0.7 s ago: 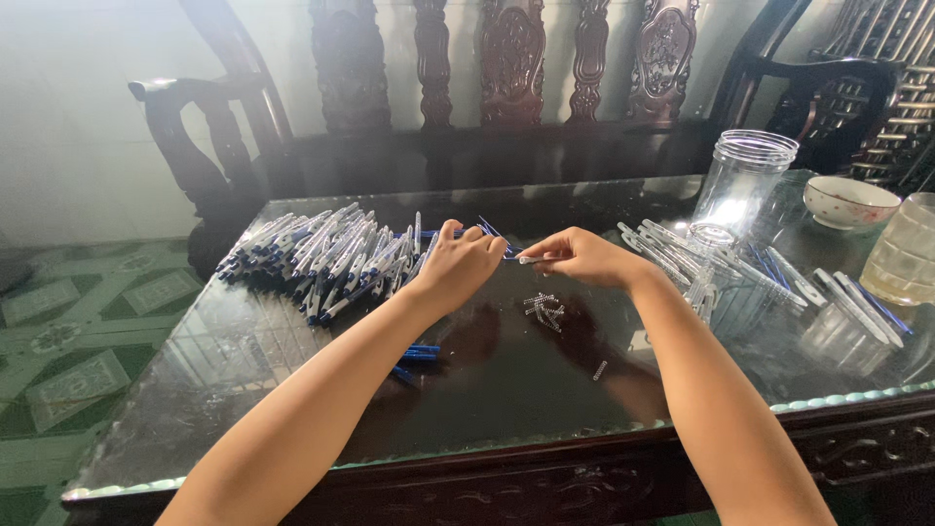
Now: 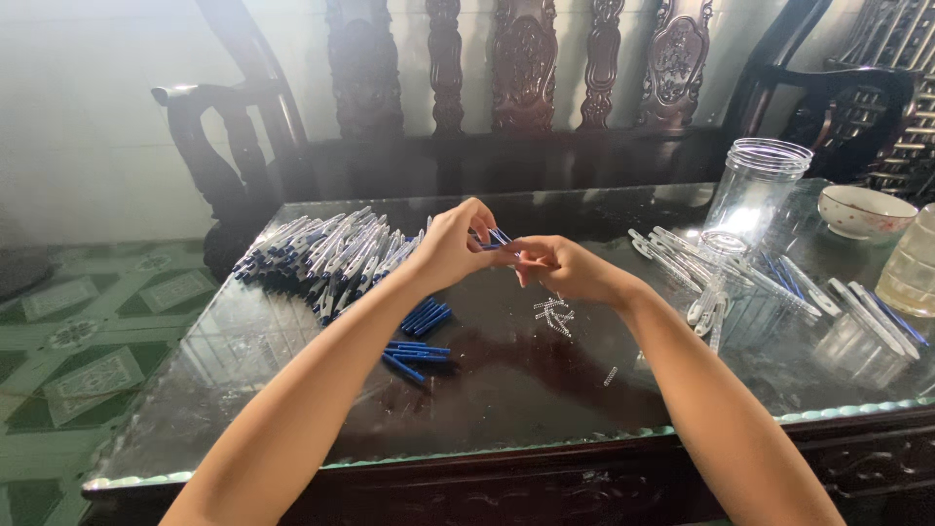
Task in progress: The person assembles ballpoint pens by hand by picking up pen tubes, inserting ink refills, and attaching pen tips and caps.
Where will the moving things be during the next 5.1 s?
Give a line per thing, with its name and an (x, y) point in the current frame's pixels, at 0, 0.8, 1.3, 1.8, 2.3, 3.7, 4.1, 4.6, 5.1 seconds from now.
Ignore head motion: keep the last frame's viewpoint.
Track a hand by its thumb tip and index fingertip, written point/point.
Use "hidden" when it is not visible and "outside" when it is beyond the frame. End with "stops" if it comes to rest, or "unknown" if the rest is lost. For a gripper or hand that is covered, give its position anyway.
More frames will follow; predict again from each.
white pen barrel: (530, 260) (530, 261) (528, 267) (535, 264) (533, 258) (529, 237) (530, 238) (527, 245) hidden
thin blue ink refill: (494, 247) (489, 256) (478, 269) (483, 265) (482, 258) hidden hidden hidden hidden
blue plastic pen cap: hidden (376, 332) (442, 269) (445, 268) (445, 260) hidden hidden hidden hidden
left hand: (512, 263)/(494, 230) (393, 327)/(386, 320) (431, 281)/(437, 269) (426, 281)/(436, 268) (429, 275)/(437, 263) (493, 243)/(494, 251) (497, 239)/(495, 247) (476, 244)/(469, 247) (352, 259)/(353, 254)
right hand: (521, 273)/(496, 254) (543, 268)/(521, 264) (532, 279)/(503, 268) (536, 272)/(512, 266) (534, 266)/(513, 261) (519, 245)/(515, 233) (518, 245)/(515, 231) (526, 261)/(521, 220) (654, 266)/(658, 253)

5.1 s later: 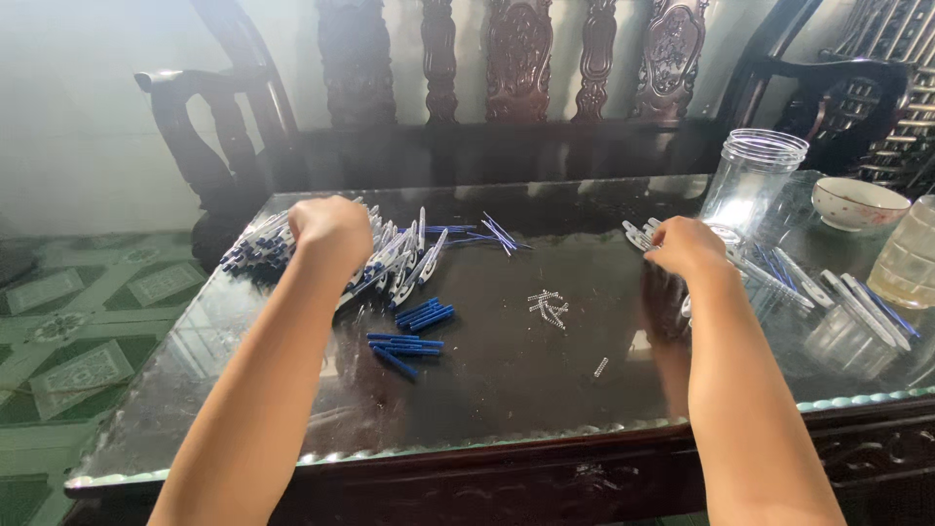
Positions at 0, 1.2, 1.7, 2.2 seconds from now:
white pen barrel: (647, 241) (606, 214) (553, 234) (550, 234)
left hand: (345, 249)/(347, 245) (582, 314)/(593, 308) (524, 232)/(528, 223) (521, 234)/(526, 229)
right hand: (648, 257)/(652, 244) (619, 231)/(605, 223) (549, 247)/(527, 231) (543, 242)/(521, 235)

